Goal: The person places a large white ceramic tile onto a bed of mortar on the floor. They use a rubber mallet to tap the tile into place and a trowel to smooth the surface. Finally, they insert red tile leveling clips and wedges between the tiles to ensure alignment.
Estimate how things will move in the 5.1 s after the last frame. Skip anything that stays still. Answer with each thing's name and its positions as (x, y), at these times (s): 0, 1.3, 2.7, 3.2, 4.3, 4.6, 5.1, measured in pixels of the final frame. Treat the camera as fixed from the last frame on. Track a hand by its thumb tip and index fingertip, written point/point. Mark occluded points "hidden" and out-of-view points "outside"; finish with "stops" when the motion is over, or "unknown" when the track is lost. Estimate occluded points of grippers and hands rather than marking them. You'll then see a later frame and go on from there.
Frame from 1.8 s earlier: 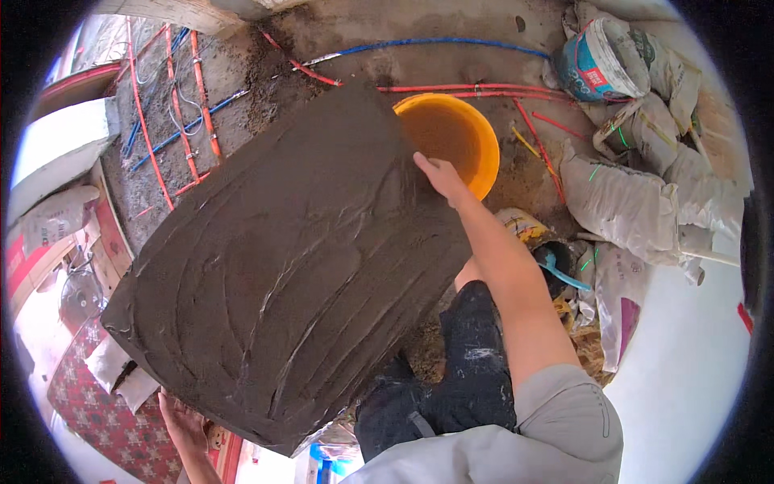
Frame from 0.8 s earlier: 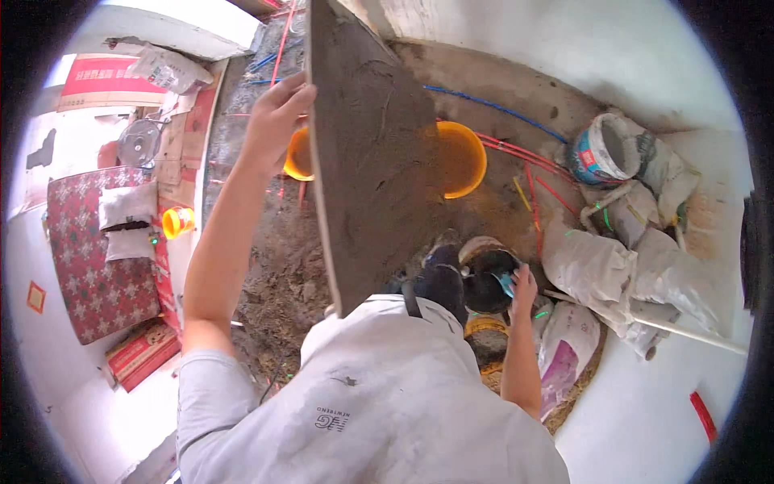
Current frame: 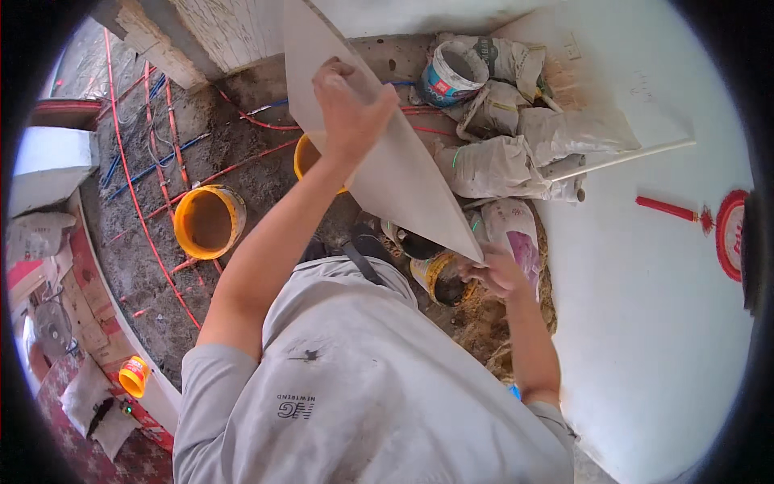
large white ceramic tile: (375, 151) (317, 118) (302, 129) (128, 308) outside outside outside
left hand: (383, 88)/(342, 69) (398, 104)/(355, 81) (219, 182)/(222, 196) unknown
right hand: (471, 257)/(460, 252) (424, 189)/(470, 147) (480, 103)/(481, 108) (214, 199)/(222, 197) (176, 464)/(179, 455) (186, 482)/(187, 473) outside

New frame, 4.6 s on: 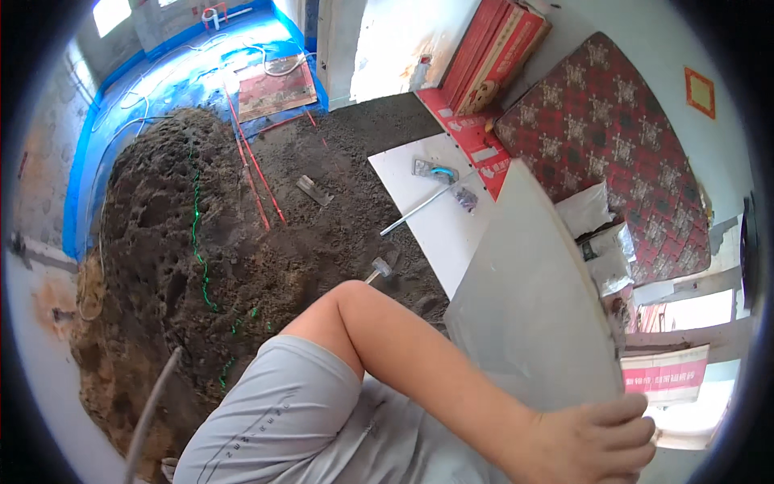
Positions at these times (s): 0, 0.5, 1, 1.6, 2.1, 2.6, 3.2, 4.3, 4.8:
large white ceramic tile: (532, 315) (482, 172) (490, 87) (420, 78) (394, 112) (390, 133) (388, 130) (386, 134) (386, 137)
left hand: outside/(627, 471) (558, 112)/(552, 76) (443, 5)/(433, 4) (356, 56)/(358, 62) (343, 123)/(343, 124) (336, 141)/(334, 144) (331, 140)/(329, 143) (328, 143)/(329, 150) (326, 142)/(327, 150)
right hand: (507, 358)/(494, 354) (507, 262)/(495, 264) (505, 171)/(494, 177) (529, 107)/(529, 119) (455, 100)/(458, 111) (428, 114)/(436, 123) (423, 109)/(430, 117) stops

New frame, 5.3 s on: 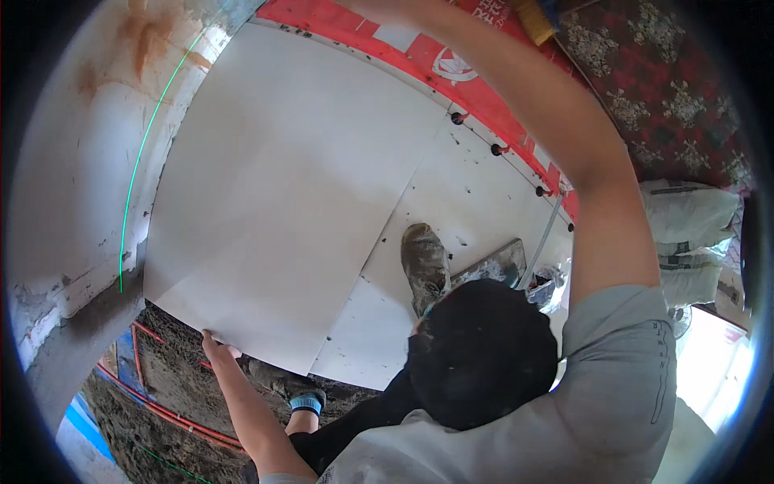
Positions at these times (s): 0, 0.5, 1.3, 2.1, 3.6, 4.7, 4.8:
large white ceramic tile: (284, 194) (284, 189) (290, 173) (271, 225) stops
left hand: (200, 330)/(218, 328) (197, 325)/(215, 323) (209, 308)/(215, 318) (219, 245)/(201, 233) (279, 452)/(282, 449) outside/(287, 480) outside/(281, 475)
right hand: outside (361, 104)/(373, 87) (385, 87)/(398, 73) (556, 377)/(567, 373) (363, 222)/(376, 218) (502, 321)/(501, 326) (511, 279)/(507, 279)

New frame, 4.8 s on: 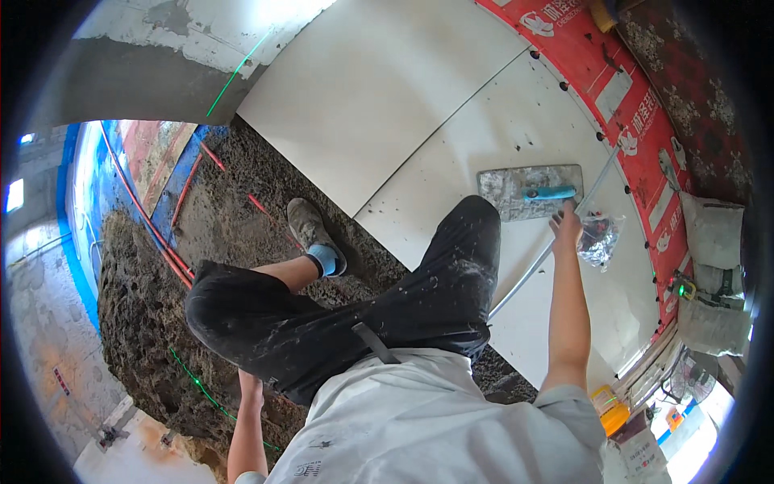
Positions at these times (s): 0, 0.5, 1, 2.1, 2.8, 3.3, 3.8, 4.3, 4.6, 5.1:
rubber tapping float with teal handle: (531, 192) (568, 187) (616, 352) (586, 366) (418, 44) (398, 92) (395, 86) (401, 85) (399, 68) (418, 60)
long metal ruler: (554, 242) (593, 244) hidden (553, 206) stops
left hand: (253, 354)/(258, 349) (170, 335)/(188, 352) (619, 345)/(627, 284) (379, 155)/(380, 125) (353, 94)/(345, 71) (342, 96)/(337, 75) (365, 37)/(350, 26) (357, 42)/(344, 31) (359, 49)/(346, 37) (368, 50)/(355, 37)
right hand: (565, 202)/(562, 207) (591, 178)/(589, 178) (647, 332)/(653, 322) (607, 347)/(615, 339) (405, 49)/(414, 58) (381, 86)/(395, 90) (377, 82)/(390, 86) (395, 81)/(406, 89) (390, 65)/(403, 68) (407, 59)/(414, 64)

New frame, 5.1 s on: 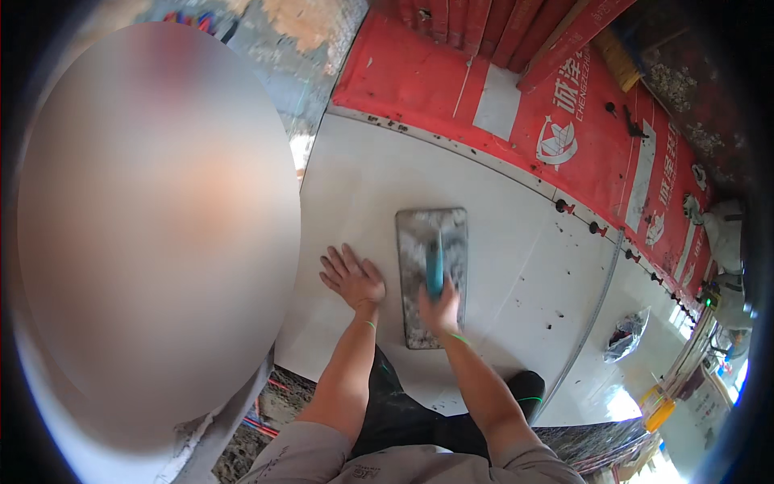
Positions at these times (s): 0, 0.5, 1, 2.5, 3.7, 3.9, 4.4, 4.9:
rubber tapping float with teal handle: (433, 277) (419, 287) (378, 360) (413, 345) (431, 297) (428, 294) (368, 259) (380, 266)
left hand: (367, 262)/(342, 247) (363, 279)/(338, 259) (332, 356)/(309, 349) (356, 337)/(338, 314) (373, 320)/(353, 285) (365, 317)/(348, 291) stops
right hand: (423, 290)/(432, 289) (409, 280)/(421, 271) (340, 341)/(357, 331) (398, 342)/(409, 334) (420, 297)/(431, 289) (420, 295)/(429, 285) (362, 265)/(372, 250) (365, 267)/(377, 247)

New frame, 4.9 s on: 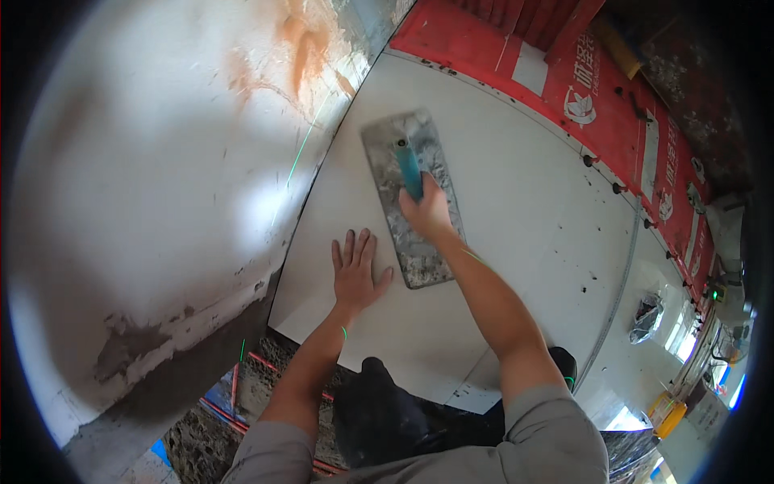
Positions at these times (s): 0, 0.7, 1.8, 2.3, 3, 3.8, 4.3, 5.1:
rubber tapping float with teal handle: (414, 198) (420, 220) (410, 289) (402, 242) (394, 181) (421, 237) (463, 253) (436, 282)
left hand: (388, 270)/(372, 237) (371, 248)/(348, 229) (372, 330)/(333, 287) (370, 319)/(335, 266) (372, 301)/(337, 246) (368, 299)/(331, 245) (406, 337)/(360, 290) (399, 328)/(359, 287)
right hand: (399, 195)/(412, 180) (413, 194)/(420, 193) (406, 280)/(412, 274) (401, 254)/(412, 239) (382, 167)/(393, 156) (410, 227)/(423, 220) (449, 275)/(461, 269) (423, 272)/(437, 263)

